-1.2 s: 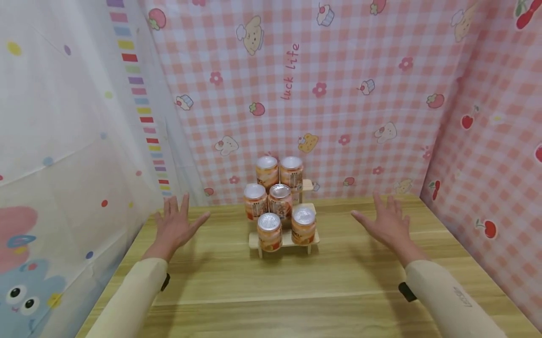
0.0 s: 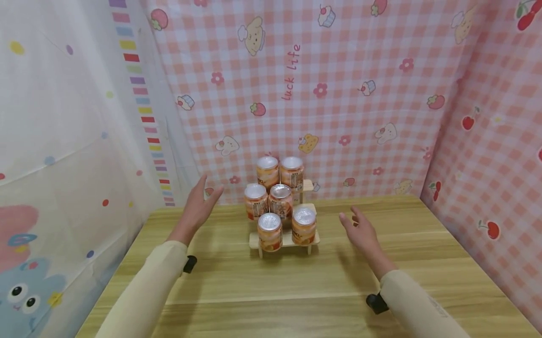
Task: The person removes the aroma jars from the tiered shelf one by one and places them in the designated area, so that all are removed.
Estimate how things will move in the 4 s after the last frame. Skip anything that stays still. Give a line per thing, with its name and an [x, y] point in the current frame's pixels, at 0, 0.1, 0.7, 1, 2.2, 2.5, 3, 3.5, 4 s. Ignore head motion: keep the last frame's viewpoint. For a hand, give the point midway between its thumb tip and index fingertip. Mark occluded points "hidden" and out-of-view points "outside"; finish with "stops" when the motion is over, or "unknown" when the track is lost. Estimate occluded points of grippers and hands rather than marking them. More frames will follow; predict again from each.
left hand: [215, 178] [217, 175] [231, 161] [236, 158] [257, 161] [261, 163] [266, 165] [267, 167] [260, 159]
right hand: [342, 208] [340, 211] [326, 227] [322, 230] [314, 233] stops

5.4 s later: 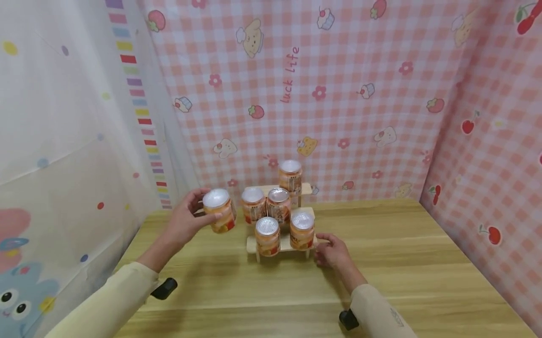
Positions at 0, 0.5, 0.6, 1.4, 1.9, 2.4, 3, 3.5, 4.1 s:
orange can with silver lid: [219, 210] [242, 258] [246, 264] [260, 275] stops
left hand: [219, 201] [241, 247] [245, 253] [258, 264] [257, 265] [242, 231] [247, 173] [269, 154] [283, 162]

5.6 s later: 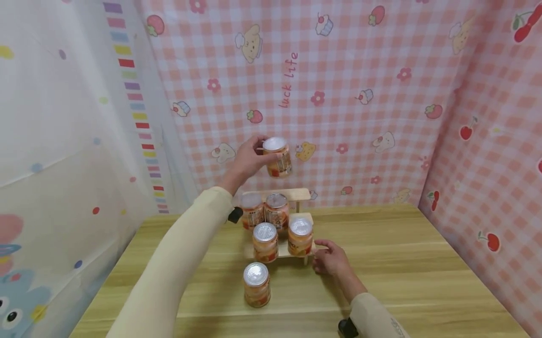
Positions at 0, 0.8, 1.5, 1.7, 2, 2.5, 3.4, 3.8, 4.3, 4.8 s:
orange can with silver lid: [277, 157] [238, 164] [213, 211] [209, 225] [210, 240] [224, 266] [229, 283] stops
left hand: [275, 148] [237, 155] [213, 199] [209, 215] [209, 230] [222, 255] [229, 268] [225, 247] [224, 218] [240, 199]

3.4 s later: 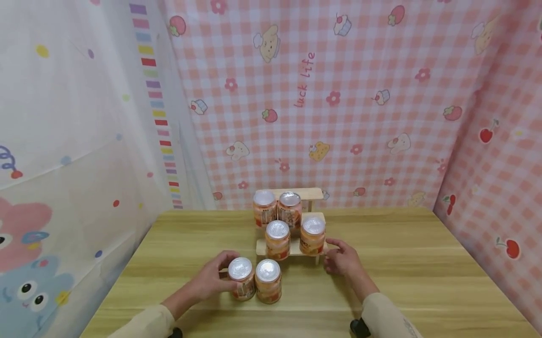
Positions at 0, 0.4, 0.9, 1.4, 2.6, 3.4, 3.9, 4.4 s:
orange can with silver lid: [265, 207] [265, 207] [265, 207] [265, 207] [265, 207] [249, 202] [224, 213] [211, 241]
left hand: [242, 264] [238, 243] [238, 214] [253, 197] [264, 200] [248, 192] [224, 204] [211, 231]

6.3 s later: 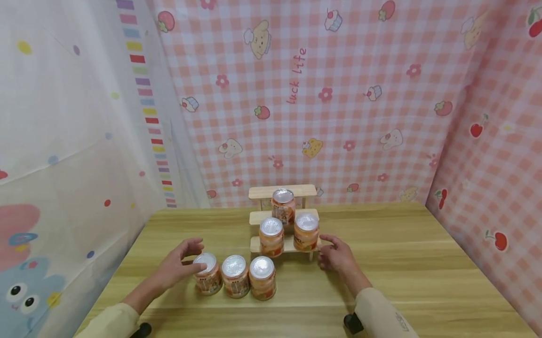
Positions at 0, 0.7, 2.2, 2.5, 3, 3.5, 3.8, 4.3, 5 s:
orange can with silver lid: [283, 206] [283, 206] [283, 206] [283, 206] [283, 206] [283, 206] [283, 206] [283, 205] [284, 192]
left hand: [206, 247] [217, 211] [248, 179] [250, 183] [254, 187] stops
right hand: [316, 239] [316, 239] [330, 215] [324, 194] [297, 187] [287, 191] [284, 193] [281, 195] [283, 182]

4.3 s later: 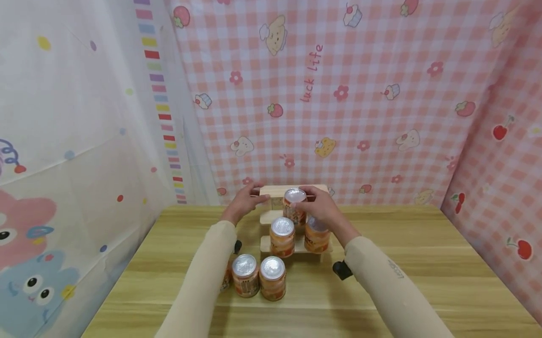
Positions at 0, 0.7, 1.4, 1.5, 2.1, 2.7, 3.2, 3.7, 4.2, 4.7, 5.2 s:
orange can with silver lid: [295, 206] [296, 192] [301, 215] [303, 222] [306, 269] [302, 276] stops
right hand: [293, 195] [295, 182] [300, 203] [302, 211] [304, 256] [299, 265] [301, 260] [309, 250] [319, 229] [322, 217] [314, 221]

